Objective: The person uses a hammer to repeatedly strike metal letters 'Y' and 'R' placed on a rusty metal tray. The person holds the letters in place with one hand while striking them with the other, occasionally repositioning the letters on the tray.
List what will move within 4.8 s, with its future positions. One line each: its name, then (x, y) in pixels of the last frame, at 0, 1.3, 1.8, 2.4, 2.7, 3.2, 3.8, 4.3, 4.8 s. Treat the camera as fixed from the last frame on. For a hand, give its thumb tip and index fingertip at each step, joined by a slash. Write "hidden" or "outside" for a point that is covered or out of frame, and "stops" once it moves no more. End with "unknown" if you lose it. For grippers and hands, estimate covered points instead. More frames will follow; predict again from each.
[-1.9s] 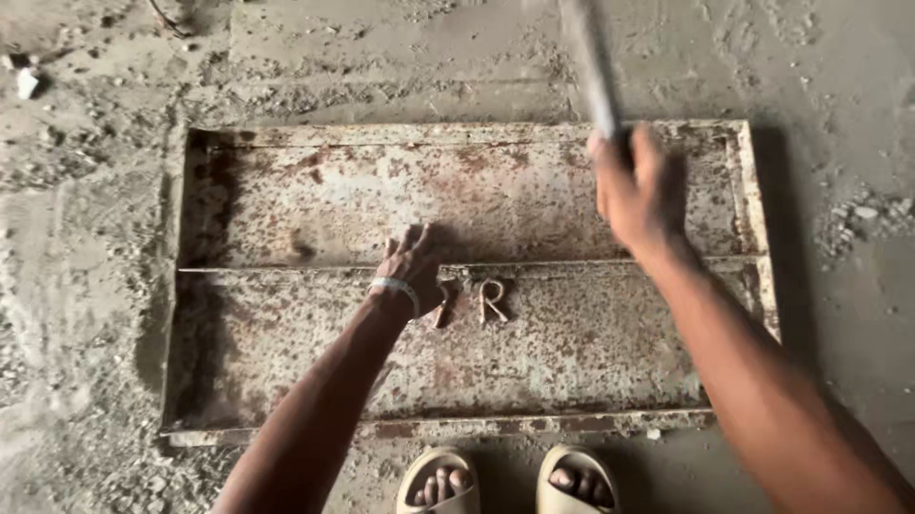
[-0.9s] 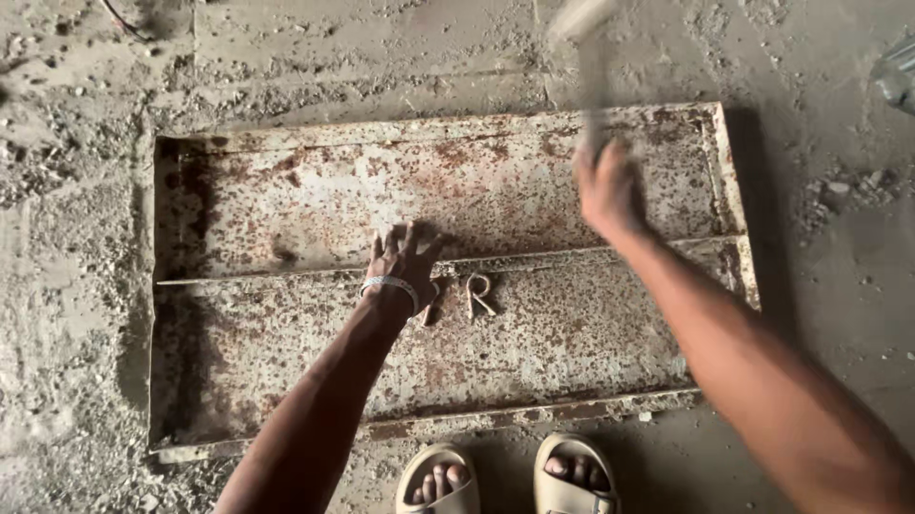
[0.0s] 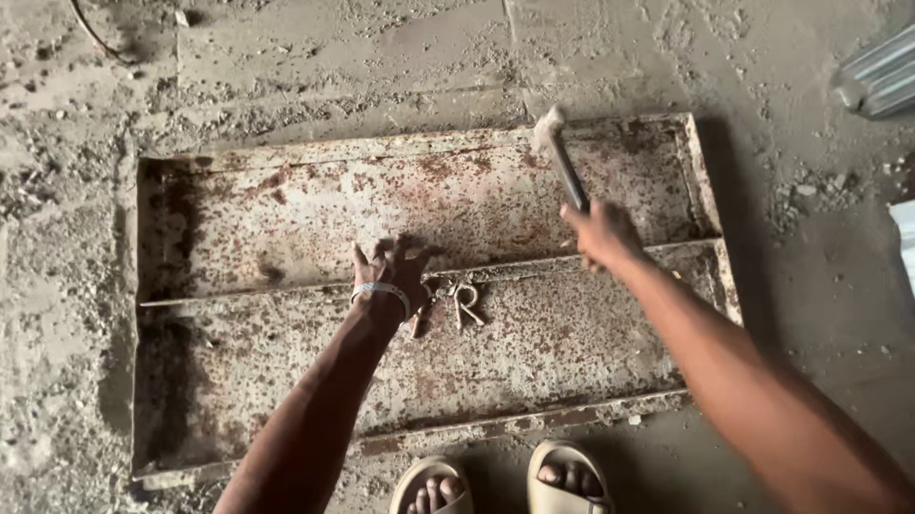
metal-handled hammer: (566, 171) (234, 130) (205, 204) (232, 184) (75, 72) (264, 162) (285, 185) (212, 115) (80, 32)
left hand: (448, 285)/(441, 249) (250, 177)/(257, 166) (228, 241)/(218, 255) (239, 201)/(228, 225) (155, 132)/(205, 155) (270, 191)/(271, 223) (296, 216)/(288, 246) (274, 153)/(285, 186) (179, 95)/(229, 118)
right hand: (572, 212)/(594, 193) (526, 281)/(536, 222) (530, 273)/(538, 224) (531, 277)/(537, 226) (529, 273)/(535, 224) stops

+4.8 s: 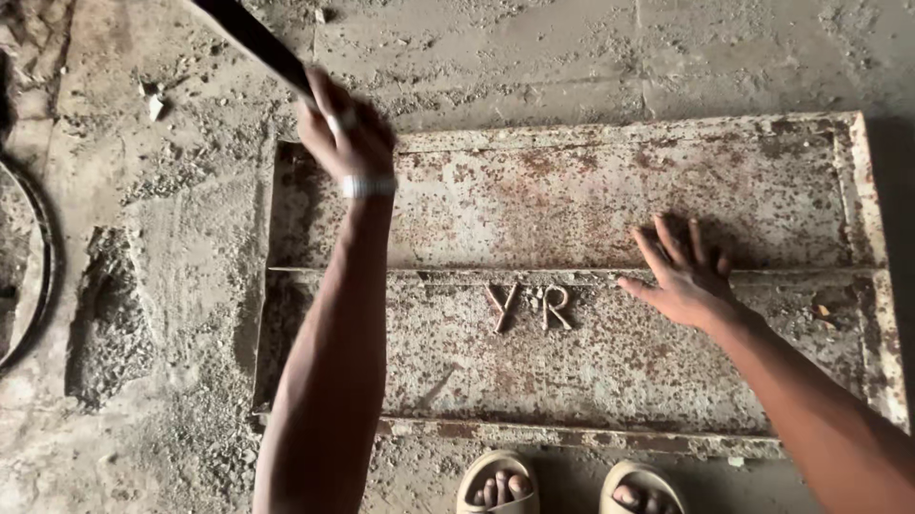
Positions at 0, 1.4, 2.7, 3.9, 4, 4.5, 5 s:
metal-handled hammer: (254, 40) (299, 30) (384, 89) (428, 159) (407, 100) (432, 149) outside
left hand: (322, 93)/(359, 113) (320, 96)/(364, 87) (381, 148)/(382, 181) (423, 194)/(402, 237) (402, 144)/(393, 191) (441, 182)/(414, 202) (410, 64)/(427, 104)

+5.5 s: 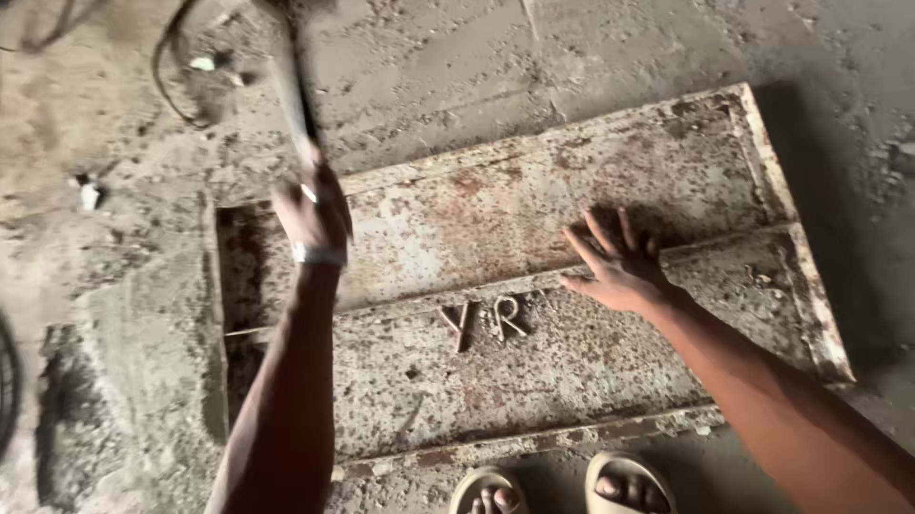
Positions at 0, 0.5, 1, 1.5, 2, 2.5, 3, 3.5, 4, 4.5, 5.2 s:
metal-handled hammer: (296, 93) (416, 206) (483, 243) (499, 246) (502, 102) (583, 11) (564, 111) (578, 156) outside (635, 98) (744, 60)
left hand: (310, 153)/(331, 192) (419, 236)/(407, 274) (539, 314)/(527, 300) (448, 296)/(417, 246) (449, 298)/(427, 252) (448, 290)/(433, 249) (456, 294)/(435, 248) (463, 291)/(428, 248) (465, 293)/(429, 246) (461, 292)/(443, 251) (459, 294)/(439, 253)
right hand: (559, 281)/(565, 223) (564, 281)/(568, 227) (516, 281)/(522, 269) (519, 262)/(525, 288) (523, 140)/(517, 183) (607, 45)/(568, 99) (597, 138)/(593, 195) (586, 171)/(596, 222) (742, 56)/(675, 102) (648, 150)/(653, 202) (715, 130)/(724, 168)

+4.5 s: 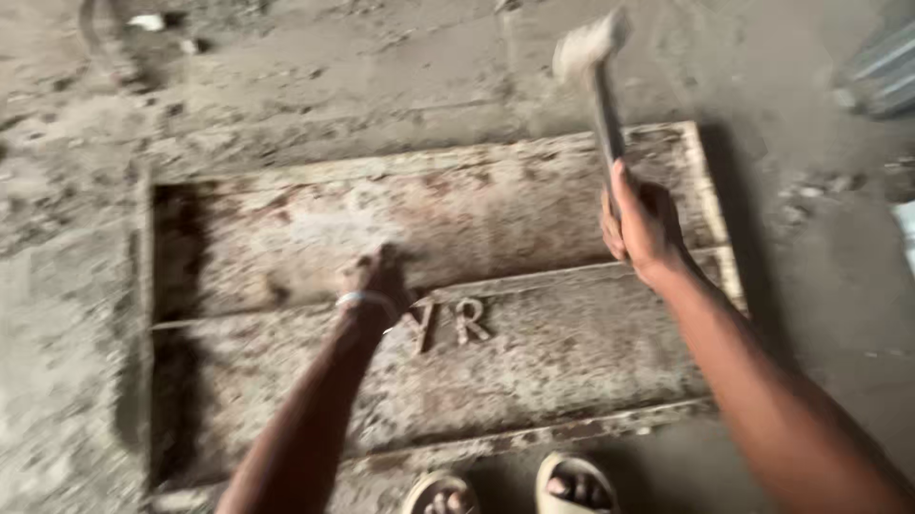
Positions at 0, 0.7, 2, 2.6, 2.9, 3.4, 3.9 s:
metal-handled hammer: (608, 126) (696, 106) (688, 183) (611, 221) (716, 137) (631, 153) (760, 66)
right hand: (616, 173)/(615, 221) (670, 162)/(674, 196) (684, 224)/(681, 248) (615, 246)/(608, 264) (705, 201)/(685, 240) (624, 193)/(630, 211) (673, 125)/(669, 139)

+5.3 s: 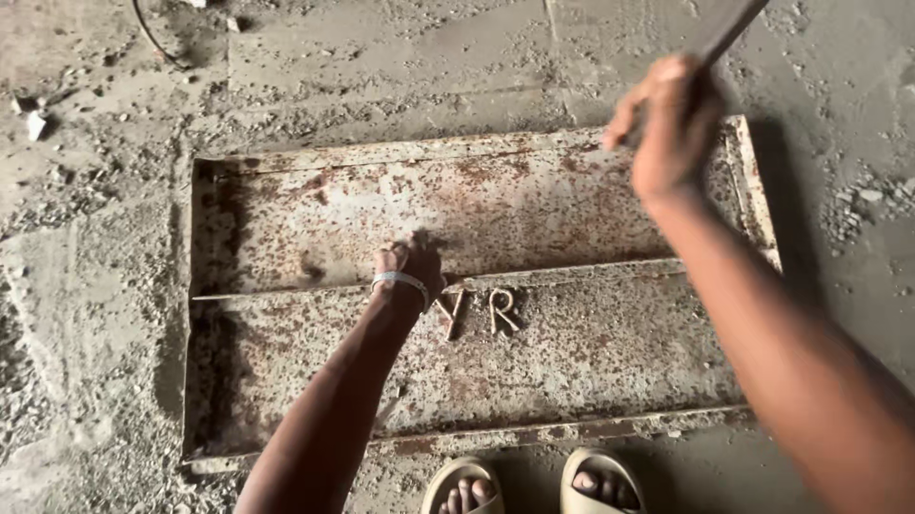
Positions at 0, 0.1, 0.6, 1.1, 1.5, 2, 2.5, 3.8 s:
metal-handled hammer: (725, 31) (647, 69) (657, 30) (529, 151) (591, 27) (467, 127) (491, 152) (191, 53)
left hand: (455, 278)/(433, 244) (456, 280)/(432, 245) (456, 276)/(427, 238) (458, 283)/(433, 239) (453, 284)/(431, 240) (454, 283)/(431, 239) (456, 284)/(432, 241) (248, 81)/(234, 66)
right hand: (671, 89)/(637, 127) (609, 131)/(600, 153) (625, 94)/(605, 141) (546, 195)/(558, 219) (547, 75)/(532, 115) (502, 191)/(512, 222) (495, 208)/(513, 208) (514, 266)/(520, 223)

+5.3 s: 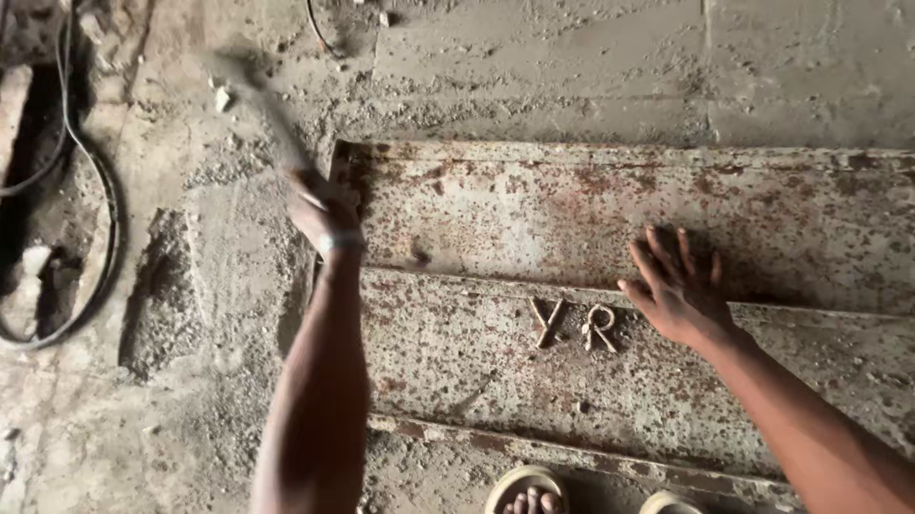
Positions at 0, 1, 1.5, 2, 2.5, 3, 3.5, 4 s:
metal-handled hammer: (280, 126) (477, 120) (448, 168) (346, 55) (431, 89) (504, 186) (461, 59) (462, 41)
left hand: (313, 164)/(325, 165) (445, 145)/(456, 185) (449, 183)/(437, 218) (395, 128)/(434, 124) (416, 139)/(458, 172) (471, 192)/(451, 235) (476, 115)/(496, 142) (468, 115)/(489, 143)

